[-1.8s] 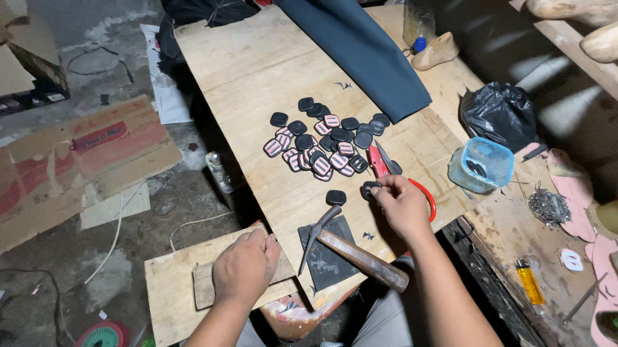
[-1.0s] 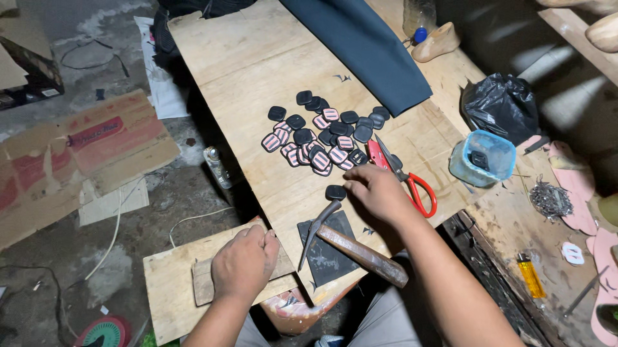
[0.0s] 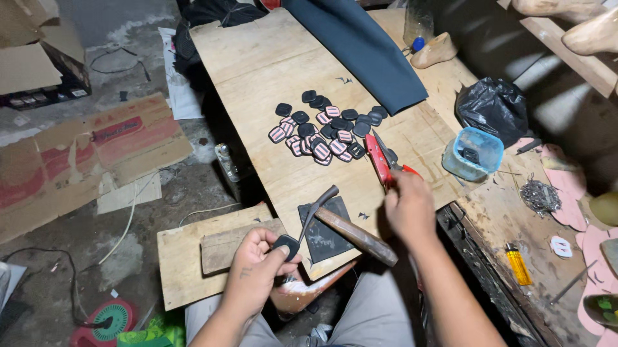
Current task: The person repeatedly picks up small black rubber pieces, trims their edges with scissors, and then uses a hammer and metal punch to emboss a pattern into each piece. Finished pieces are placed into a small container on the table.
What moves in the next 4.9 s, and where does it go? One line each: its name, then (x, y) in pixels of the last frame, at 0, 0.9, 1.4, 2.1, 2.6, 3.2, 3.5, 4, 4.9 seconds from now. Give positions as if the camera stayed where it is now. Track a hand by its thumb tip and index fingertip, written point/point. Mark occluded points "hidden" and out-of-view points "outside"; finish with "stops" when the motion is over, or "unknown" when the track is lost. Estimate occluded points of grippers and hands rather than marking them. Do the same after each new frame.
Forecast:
small black rubber piece: (287, 247) (272, 228) (274, 231) (274, 239) (274, 239) (272, 232) (274, 236) (274, 238) (275, 243)
red-handled scissors: (395, 169) (314, 282) (314, 279) (319, 286) (319, 287) (319, 282) stops
left hand: (285, 247)/(280, 242) (266, 231)/(264, 220) (260, 231)/(266, 221) (262, 234)/(272, 228) (262, 237)/(271, 229) (266, 239)/(269, 230) (267, 238)/(270, 234) (267, 241)/(269, 237) (268, 243)/(270, 242)
right hand: (391, 190)/(391, 171) (322, 293)/(307, 297) (338, 284)/(307, 301) (324, 300)/(320, 302) (324, 301)/(327, 308) (321, 307)/(322, 299) (317, 310)/(319, 292) (319, 310)/(321, 302) (320, 306)/(325, 292)

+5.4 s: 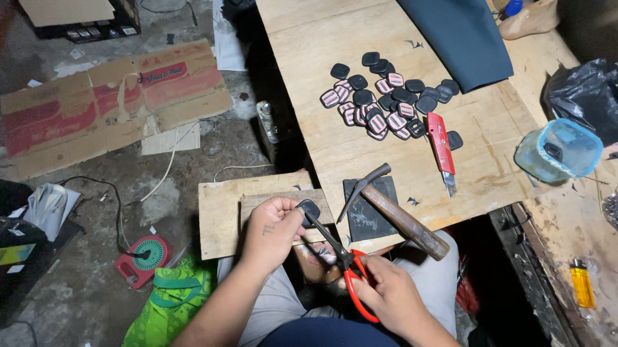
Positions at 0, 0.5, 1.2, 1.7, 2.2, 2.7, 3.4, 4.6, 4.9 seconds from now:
red-handled scissors: (347, 258) (348, 262) (350, 266) (349, 270) (351, 265) (353, 264) (352, 267) (350, 265) (358, 265)
right hand: (347, 284)/(354, 268) (347, 288)/(351, 267) (349, 287)/(350, 284) (347, 292)/(341, 277) (356, 279)/(341, 280) (364, 273)/(346, 282) (355, 281)/(349, 284) (356, 282)/(344, 281) (380, 269)/(352, 294)

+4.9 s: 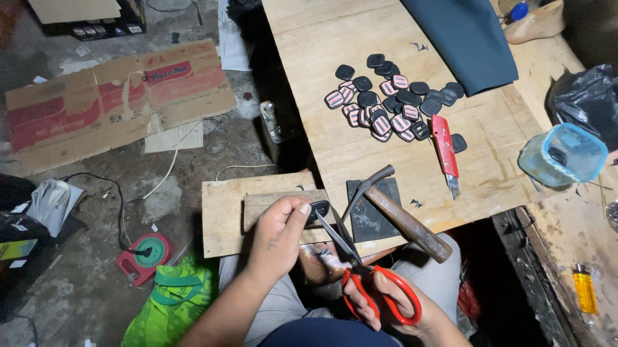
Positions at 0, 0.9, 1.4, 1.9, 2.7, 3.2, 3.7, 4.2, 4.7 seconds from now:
small black rubber piece: (319, 209) (315, 217) (307, 211) (310, 214) (310, 215) (310, 215) (310, 217) (296, 206) (314, 217)
red-handled scissors: (359, 266) (354, 272) (351, 269) (349, 265) (349, 264) (348, 265) (350, 268) (435, 179) (437, 156)
left hand: (304, 209)/(312, 212) (304, 211)/(312, 216) (307, 214)/(307, 199) (305, 217)/(306, 206) (305, 217)/(305, 210) (305, 215)/(306, 210) (303, 219)/(303, 214) (295, 214)/(291, 195) (315, 221)/(311, 205)
right hand: (382, 271)/(353, 295) (354, 291)/(350, 287) (349, 297)/(351, 283) (346, 292)/(352, 282) (347, 290)/(357, 277) (346, 292)/(355, 275) (349, 291)/(356, 282) (428, 204)/(450, 192) (432, 172)/(446, 160)

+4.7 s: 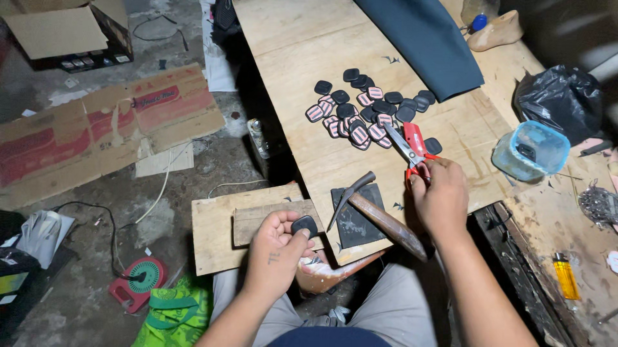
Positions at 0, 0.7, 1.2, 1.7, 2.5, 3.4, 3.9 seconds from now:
small black rubber piece: (304, 227) (321, 241) (315, 236) (326, 247) (326, 252) (335, 242) (330, 243)
left hand: (305, 231)/(300, 215) (323, 252)/(324, 240) (314, 244)/(317, 225) (326, 261)/(329, 245) (328, 256)/(330, 244) (329, 250)/(334, 237) (321, 250)/(327, 243)
right hand: (414, 175)/(425, 163) (329, 243)/(325, 227) (339, 248)/(332, 231) (334, 252)/(337, 239) (339, 265)/(331, 246) (339, 250)/(330, 250) (341, 245)/(337, 234)

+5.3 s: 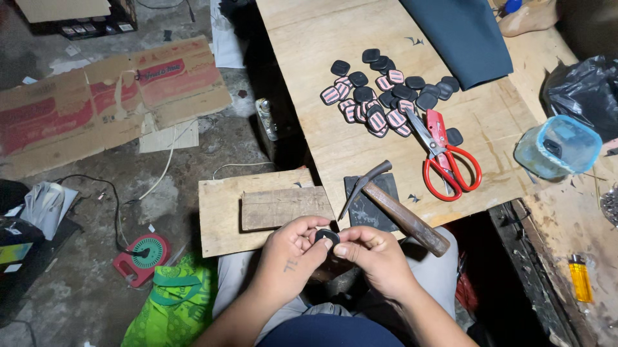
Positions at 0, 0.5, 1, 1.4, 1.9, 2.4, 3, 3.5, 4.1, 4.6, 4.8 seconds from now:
small black rubber piece: (326, 237) (296, 205) (298, 205) (295, 205) (295, 205) (299, 205) (293, 203) (314, 221) (322, 229) (322, 229) (331, 239)
wooden-handled hammer: (394, 208) (388, 202) (339, 208) (331, 207) (324, 205) (321, 209) (384, 236) (357, 273) (365, 267) (353, 275) (360, 273)
left hand: (327, 244)/(330, 224) (292, 221)/(296, 210) (296, 219)/(299, 205) (295, 216)/(285, 193) (296, 219)/(283, 189) (301, 220)/(283, 186) (286, 204)/(291, 195) (313, 222)/(318, 213) (312, 232)/(321, 221) (315, 230)/(323, 218) (313, 246)/(330, 236)
right hand: (341, 248)/(337, 241) (384, 224)/(401, 195) (350, 232)/(349, 203) (342, 235)/(340, 203) (334, 237)/(335, 204) (330, 240)/(332, 205) (365, 254)/(365, 233) (342, 276)/(346, 258) (355, 270)/(355, 252) (343, 281)/(346, 265) (346, 274)/(351, 264)

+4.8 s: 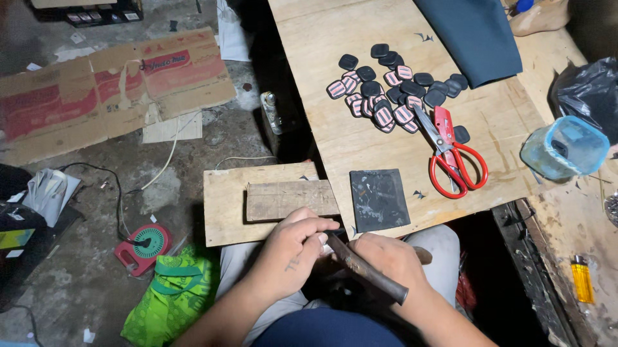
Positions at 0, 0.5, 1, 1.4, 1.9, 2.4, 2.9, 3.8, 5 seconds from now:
small black rubber piece: (334, 232) (342, 239) (326, 226) (332, 231) (327, 235) (327, 229) (332, 236) (301, 199) (304, 197)
wooden-handled hammer: (363, 266) (360, 268) (366, 269) (367, 267) (353, 274) (360, 266) (350, 273) (334, 197) (326, 212)
left hand: (316, 239)/(334, 230) (323, 243)/(337, 228) (324, 227)/(328, 216) (325, 235)/(332, 225) (326, 239)/(331, 227) (321, 233)/(326, 222) (319, 238)/(325, 231) (296, 214)/(294, 197) (294, 212)/(292, 193)
right hand: (349, 268)/(354, 258) (348, 267)/(359, 260) (352, 271)/(360, 261) (347, 267)/(353, 257) (343, 267)/(351, 258) (336, 267)/(349, 260) (337, 264)/(346, 256) (330, 216)/(328, 183) (323, 229)/(316, 201)

